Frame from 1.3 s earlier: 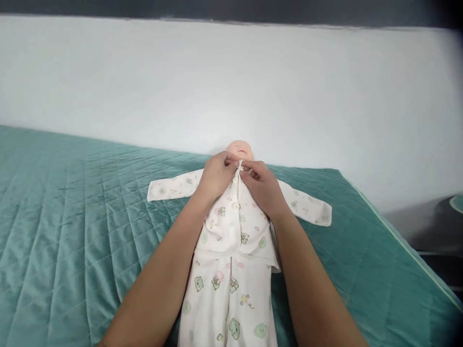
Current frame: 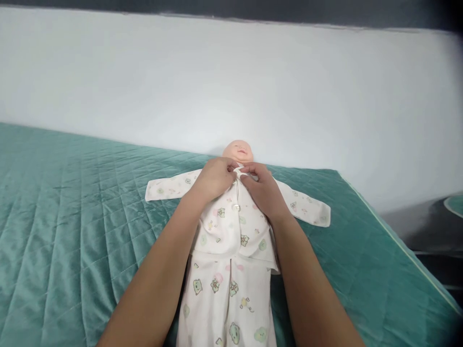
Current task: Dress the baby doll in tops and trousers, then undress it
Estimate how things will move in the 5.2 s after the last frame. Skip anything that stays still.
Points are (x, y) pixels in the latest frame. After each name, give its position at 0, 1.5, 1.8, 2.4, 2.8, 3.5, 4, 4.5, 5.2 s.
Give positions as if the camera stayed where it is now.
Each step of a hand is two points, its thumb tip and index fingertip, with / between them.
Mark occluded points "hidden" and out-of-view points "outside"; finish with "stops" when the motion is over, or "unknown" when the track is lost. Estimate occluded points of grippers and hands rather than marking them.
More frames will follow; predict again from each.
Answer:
left hand: (233, 173)/(242, 172) (233, 173)/(243, 167) (237, 168)/(240, 175) (235, 170)/(238, 173) (233, 166)/(234, 169) (235, 162)/(240, 167) (238, 164)/(239, 168) (236, 164)/(237, 167) (234, 184)/(236, 182)
right hand: (243, 176)/(241, 173) (243, 176)/(242, 172) (246, 173)/(244, 174) (244, 173)/(241, 177) (244, 173)/(239, 177) (245, 171)/(237, 172) (245, 175)/(239, 169) (252, 173)/(246, 170) (244, 193)/(246, 188)

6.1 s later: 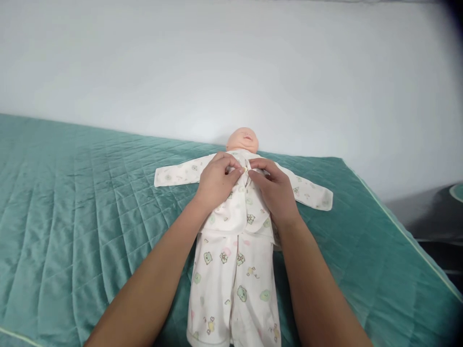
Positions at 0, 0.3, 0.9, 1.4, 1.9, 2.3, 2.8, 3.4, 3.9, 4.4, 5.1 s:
right hand: (252, 171)/(250, 169) (251, 171)/(247, 169) (248, 177)/(248, 170) (247, 178)/(248, 172) (247, 178)/(248, 174) (248, 177)/(247, 173) (250, 174)/(250, 175) (252, 174)/(254, 178) (251, 176)/(253, 181) (250, 175)/(253, 179) (247, 175)/(249, 179)

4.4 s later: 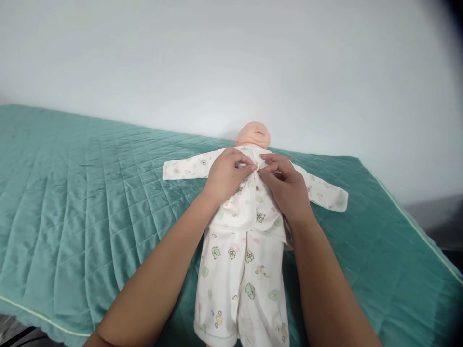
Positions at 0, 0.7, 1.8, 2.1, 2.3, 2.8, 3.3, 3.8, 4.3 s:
white patterned baby top: (251, 192) (250, 192) (251, 191) (250, 190) (251, 188) (252, 180) stops
left hand: (254, 166)/(254, 168) (251, 169)/(254, 169) (244, 163)/(259, 164) (244, 162)/(260, 165) (245, 163)/(256, 160) (254, 191)/(253, 189) (252, 187)/(250, 192) (253, 191)/(250, 192) (258, 191)/(254, 191)
right hand: (261, 172)/(264, 176) (259, 172)/(260, 176) (262, 170)/(265, 161) (263, 168)/(268, 160) (270, 171)/(272, 164) (257, 197)/(260, 196) (252, 195)/(256, 199) (257, 196)/(256, 198) (268, 189)/(275, 192)

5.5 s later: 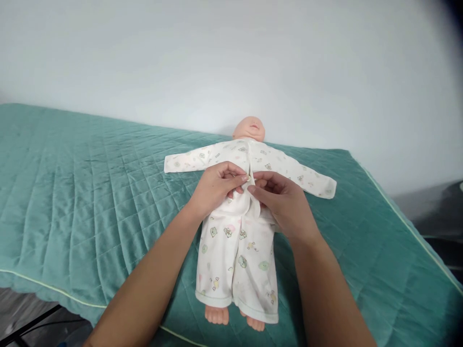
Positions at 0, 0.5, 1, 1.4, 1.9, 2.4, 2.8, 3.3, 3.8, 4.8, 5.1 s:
left hand: (253, 174)/(246, 178) (251, 177)/(247, 180) (249, 181)/(250, 181) (246, 183)/(250, 175) (245, 183)/(248, 176) (246, 178)/(242, 175) (244, 180)/(244, 178) stops
right hand: (248, 185)/(251, 177) (241, 191)/(251, 178) (244, 193)/(251, 163) (242, 192)/(250, 163) (242, 194)/(249, 162) (247, 184)/(252, 166) (249, 179)/(252, 169) (248, 182)/(250, 169) (247, 184)/(249, 170) (249, 183)/(250, 169) (250, 183)/(250, 169)

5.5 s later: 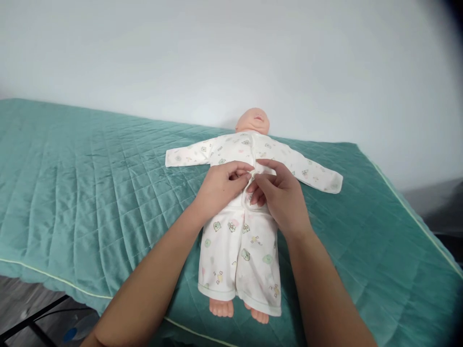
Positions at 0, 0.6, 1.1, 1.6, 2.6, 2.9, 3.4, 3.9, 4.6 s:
white patterned baby top: (250, 162) (251, 166) (250, 166) (251, 166) (248, 171) (247, 172) (248, 175) (248, 174) (251, 168)
left hand: (248, 177)/(255, 171) (247, 171)/(253, 172) (248, 173)/(253, 174) (246, 173)/(254, 174) (218, 192)/(225, 188) (207, 209)/(211, 198) (204, 205)/(201, 206) (206, 203)/(205, 194) (216, 197)/(218, 201)
right hand: (255, 176)/(255, 163) (273, 169)/(270, 163) (276, 169)/(270, 166) (270, 173)/(263, 168) (255, 215)/(261, 182) (278, 228)/(275, 206) (279, 223)/(282, 226) (278, 220)/(280, 211) (270, 213)/(273, 201)

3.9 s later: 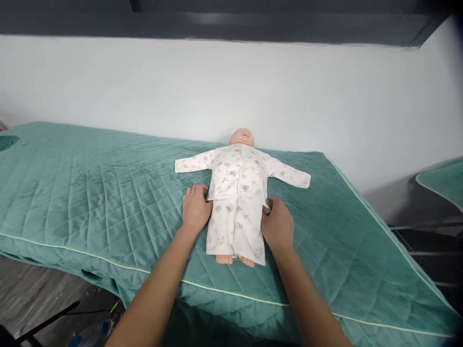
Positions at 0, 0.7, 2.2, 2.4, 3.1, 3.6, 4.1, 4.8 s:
left hand: (209, 197)/(208, 191) (217, 192)/(218, 196) (211, 191)/(216, 185) (227, 169)/(233, 164) (242, 167)/(245, 170) (241, 165)/(239, 170) (206, 168)/(209, 162) (172, 166)/(174, 155)
right hand: (263, 207)/(265, 201) (257, 201)/(259, 193) (248, 194)/(244, 192) (248, 195)/(246, 196) (243, 199)/(241, 199) (245, 197)/(243, 202) (277, 184)/(279, 180) (310, 180)/(309, 172)

